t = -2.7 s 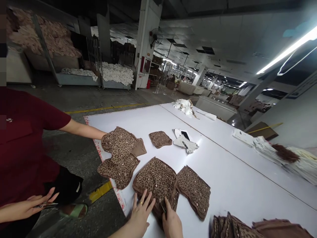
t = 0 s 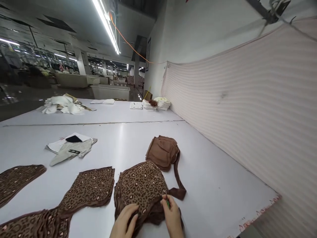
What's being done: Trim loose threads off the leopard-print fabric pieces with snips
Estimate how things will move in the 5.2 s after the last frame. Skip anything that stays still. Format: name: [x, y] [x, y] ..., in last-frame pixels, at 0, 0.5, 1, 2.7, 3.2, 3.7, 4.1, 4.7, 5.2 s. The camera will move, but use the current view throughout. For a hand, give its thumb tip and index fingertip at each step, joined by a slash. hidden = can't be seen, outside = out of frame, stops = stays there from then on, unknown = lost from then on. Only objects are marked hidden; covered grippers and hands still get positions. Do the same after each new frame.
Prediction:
green thread snips: [168, 202] [167, 183] [168, 183] hidden hidden hidden [170, 198] stops
left hand: [142, 210]/[145, 204] [156, 189]/[157, 184] [155, 184]/[156, 182] [162, 181]/[162, 181] unknown
right hand: [162, 200]/[160, 197] [165, 184]/[161, 179] [165, 183]/[164, 184] unknown

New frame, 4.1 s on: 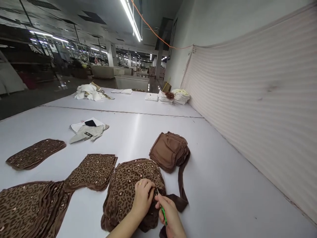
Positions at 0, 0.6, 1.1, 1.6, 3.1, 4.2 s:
green thread snips: [162, 209] [162, 207] [164, 208] [169, 193] [161, 204] [162, 205]
right hand: [160, 192]/[155, 199] [160, 190]/[155, 198] [162, 190]/[157, 196] [163, 193]/[166, 193] [160, 190]/[156, 198] [158, 191]/[156, 200]

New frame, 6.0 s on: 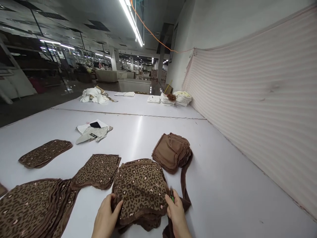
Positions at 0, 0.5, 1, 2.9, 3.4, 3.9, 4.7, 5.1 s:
green thread snips: hidden [169, 201] [169, 203] [167, 209] [100, 209] [39, 208] [46, 214] [43, 221]
leopard-print fabric piece: [141, 188] [133, 193] [133, 190] [120, 206] [7, 224] outside outside outside
left hand: [121, 200]/[117, 199] [136, 196]/[138, 195] [153, 193]/[154, 196] [117, 210]/[116, 212] unknown

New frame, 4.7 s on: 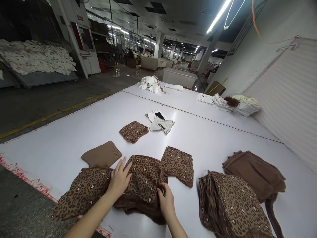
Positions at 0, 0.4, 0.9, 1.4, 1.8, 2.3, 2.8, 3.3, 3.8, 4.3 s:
green thread snips: [163, 191] [160, 195] [159, 198] [159, 193] [159, 193] [158, 192] [164, 186] [162, 193] [191, 212] outside
leopard-print fabric piece: [140, 179] [140, 180] [139, 181] [136, 179] [137, 178] [137, 176] [145, 178] [145, 181] [146, 178] [163, 186]
leopard-print fabric piece: [239, 205] [239, 205] [239, 205] [239, 205] [239, 205] [239, 205] [239, 205] [239, 205] [239, 205] [255, 213]
left hand: [130, 172]/[132, 163] [140, 199]/[147, 188] [145, 209]/[153, 196] [147, 207]/[152, 195] [147, 192]/[152, 186] [149, 189]/[152, 191] [138, 175]/[138, 175] [139, 174]/[138, 175] [150, 201]/[152, 190] [229, 225]/[229, 222]
right hand: [160, 188]/[159, 185] [159, 195]/[157, 189] [158, 197]/[155, 191] [158, 192]/[155, 189] [158, 191]/[155, 189] [157, 191]/[155, 189] [160, 184]/[160, 184] [159, 192]/[159, 189] [185, 208]/[184, 209] [288, 231]/[280, 225]

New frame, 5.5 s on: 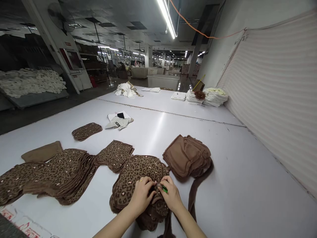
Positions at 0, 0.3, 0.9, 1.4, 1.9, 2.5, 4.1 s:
green thread snips: [163, 188] [163, 187] [165, 189] [164, 207] [163, 206] [161, 206] hidden
left hand: [153, 191]/[156, 185] [152, 186]/[155, 186] [153, 186]/[156, 186] [153, 187]/[156, 186] [154, 187]/[156, 188] [154, 189]/[157, 190] [152, 185]/[155, 182]
right hand: [161, 187]/[159, 187] [162, 185]/[159, 186] [163, 186]/[161, 185] [160, 189]/[157, 198] [160, 189]/[157, 198] [159, 189]/[156, 199] [159, 182]/[163, 183]

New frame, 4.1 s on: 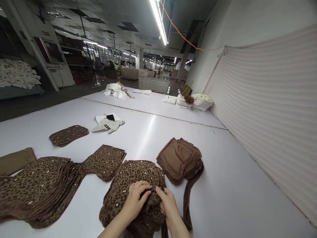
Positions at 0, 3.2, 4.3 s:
green thread snips: hidden [59, 201] [60, 182]
right hand: [157, 188]/[160, 189] [36, 210]/[56, 205] [52, 182]/[61, 180]

